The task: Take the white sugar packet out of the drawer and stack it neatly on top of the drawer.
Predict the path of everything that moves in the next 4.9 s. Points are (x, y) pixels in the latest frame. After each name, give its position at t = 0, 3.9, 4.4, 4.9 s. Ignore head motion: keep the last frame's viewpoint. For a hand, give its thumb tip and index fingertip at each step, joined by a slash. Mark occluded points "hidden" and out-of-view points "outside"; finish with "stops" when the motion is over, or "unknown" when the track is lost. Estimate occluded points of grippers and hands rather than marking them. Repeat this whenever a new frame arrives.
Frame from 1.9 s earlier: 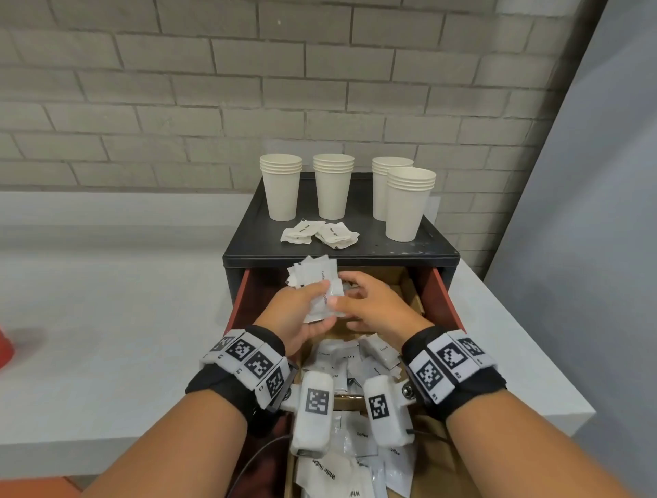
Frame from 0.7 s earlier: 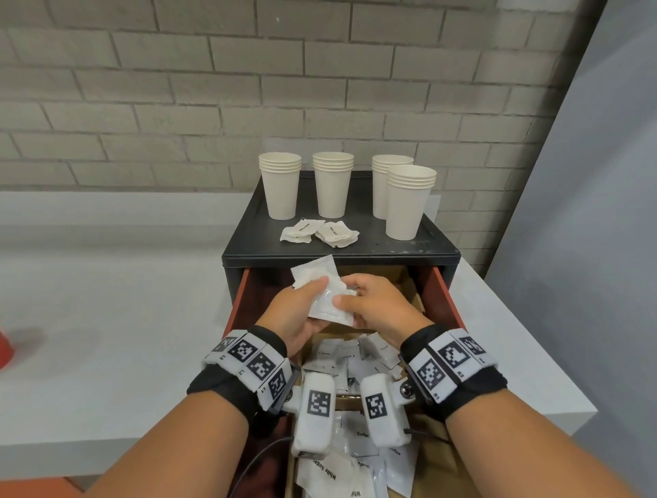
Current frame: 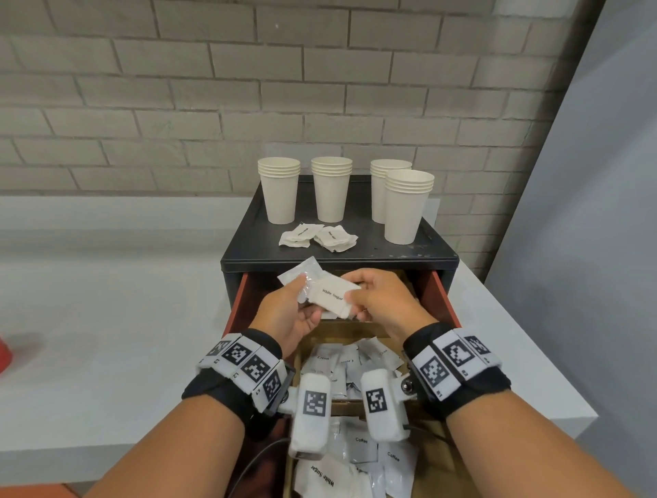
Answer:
bunch of white sugar packets: (331, 477) (333, 497) (349, 413) (337, 305)
right hand: (348, 295)/(338, 281) outside/(318, 464) (348, 422)/(336, 397) (329, 294)/(321, 279)

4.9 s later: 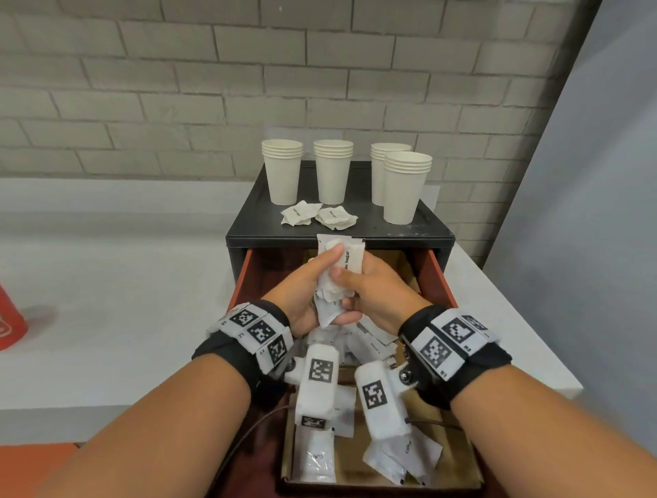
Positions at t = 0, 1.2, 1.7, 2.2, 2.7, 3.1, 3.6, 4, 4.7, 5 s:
bunch of white sugar packets: (337, 275) (302, 258) (299, 254) (284, 257) (285, 249) (279, 254) (282, 256) (283, 259) (307, 267) (317, 283)
white sugar packet: hidden hidden (311, 249) (327, 197) hidden hidden hidden hidden hidden hidden
white sugar packet: hidden hidden hidden hidden (307, 245) (318, 193) (329, 201) hidden hidden hidden
left hand: (348, 249)/(368, 270) (314, 255)/(310, 250) (297, 244)/(304, 241) (279, 242)/(296, 239) (291, 246)/(291, 236) (280, 246)/(286, 238) (284, 248)/(292, 242) (269, 239)/(295, 240) (301, 251)/(314, 250) (321, 271)/(334, 266)
right hand: (329, 267)/(322, 254) (352, 208)/(355, 211) (346, 240)/(326, 218) (335, 209)/(331, 196) (321, 244)/(313, 228) (330, 209)/(324, 197) (327, 205)/(321, 195) (298, 233)/(304, 212) (343, 269)/(348, 252) (342, 273)/(334, 255)

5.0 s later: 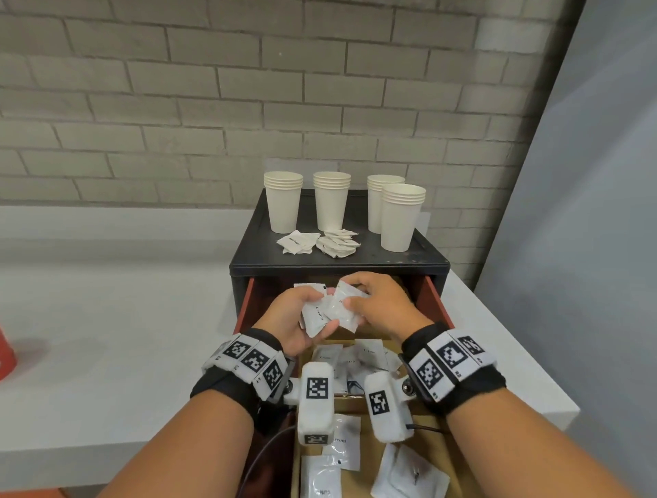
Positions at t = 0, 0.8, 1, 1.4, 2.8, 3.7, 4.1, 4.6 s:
bunch of white sugar packets: (320, 310) (317, 301) (323, 303) (360, 297) hidden hidden hidden hidden
handful of white sachets: (410, 474) (410, 474) (410, 474) (410, 474) (410, 474) (403, 476) (420, 485) (431, 488)
left hand: (324, 298)/(337, 293) (314, 289)/(333, 291) (319, 298)/(324, 299) (318, 295)/(321, 296) (328, 479)/(336, 434) (392, 462)/(374, 403) (415, 477)/(434, 438) (463, 475)/(452, 482)
right hand: (344, 300)/(336, 282) (364, 294)/(352, 286) (360, 300)/(351, 301) (365, 300)/(369, 287) (453, 346)/(446, 335) stops

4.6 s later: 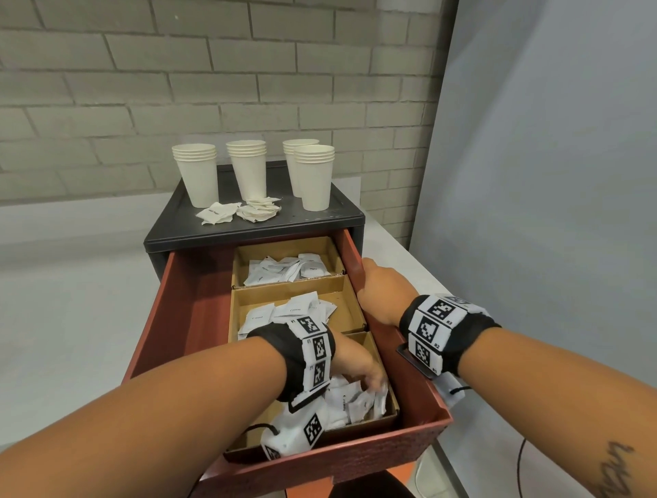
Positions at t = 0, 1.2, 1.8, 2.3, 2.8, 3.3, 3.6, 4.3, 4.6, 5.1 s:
handful of white sachets: (352, 401) (270, 260) (262, 267) (264, 269) (249, 277) (265, 290) (256, 293) (259, 277) (228, 267) (232, 267)
left hand: (374, 383)/(369, 393) (270, 261)/(274, 247) (257, 270)/(262, 257) (260, 271)/(262, 255) (243, 279)/(244, 262) (263, 287)/(268, 279) (244, 289)/(261, 272) (247, 274)/(253, 267) (220, 270)/(215, 263) (224, 270)/(220, 261)
right hand: (367, 285)/(363, 277) (302, 227)/(314, 234) (273, 252)/(267, 246) (282, 255)/(275, 258) (313, 257)/(311, 242) (269, 271)/(268, 258) (286, 259)/(285, 251) (264, 279)/(257, 265) (305, 272)/(295, 274) (293, 267)/(283, 269)

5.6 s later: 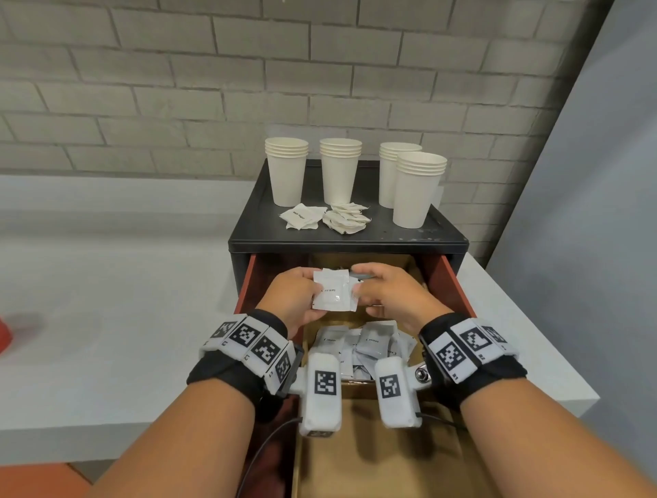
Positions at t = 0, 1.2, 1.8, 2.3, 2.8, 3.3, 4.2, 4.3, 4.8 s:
pile of white sugar packets: (346, 218) (346, 218) (339, 222) (334, 225) (353, 207) (300, 261) (286, 263) (287, 265) (288, 259)
small pile of white sugar packets: (303, 217) (303, 217) (303, 217) (303, 217) (303, 217) (303, 217) (286, 218) (291, 216) (285, 208)
left hand: (317, 290)/(324, 275) (304, 260)/(301, 261) (272, 238)/(285, 246) (280, 241)/(297, 249) (288, 243)/(307, 251) (293, 240)/(304, 234) (289, 247)/(289, 240) (290, 247)/(292, 245) (265, 233)/(290, 232)
right hand: (354, 289)/(347, 270) (381, 256)/(364, 246) (296, 224)/(328, 203) (312, 243)/(324, 217) (345, 216)/(339, 199) (282, 223)/(283, 244) (289, 224)/(294, 214) (298, 222)/(296, 208) (294, 202)/(286, 196)

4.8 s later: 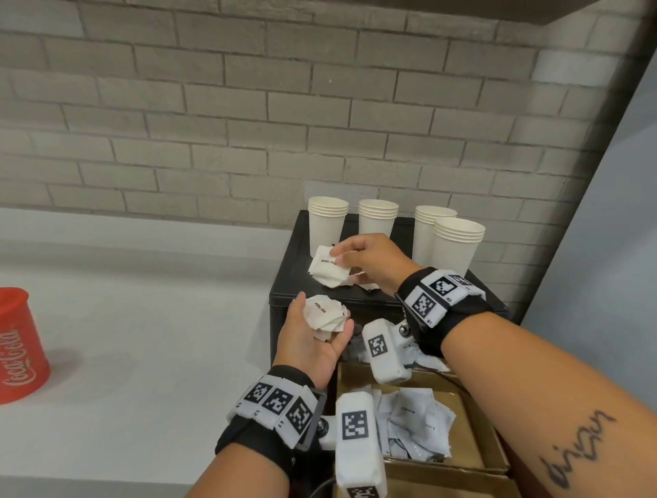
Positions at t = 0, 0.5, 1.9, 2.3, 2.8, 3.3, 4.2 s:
pile of white sugar packets: (325, 315) (320, 312) (333, 320) (368, 326) (352, 331) (359, 335) (365, 323)
few white sugar packets: (368, 285) (348, 278) (356, 278) hidden hidden hidden hidden
left hand: (308, 290)/(330, 290) (330, 305)/(330, 296) (324, 285)/(342, 294) (376, 322)/(378, 312) (367, 331)/(366, 321) (376, 320)/(382, 322) (375, 332)/(372, 318)
right hand: (337, 261)/(330, 256) (356, 274)/(382, 280) (348, 275)/(352, 273) (380, 314)/(372, 315) (409, 333)/(381, 311) (365, 333)/(361, 311) (389, 308)/(381, 304)

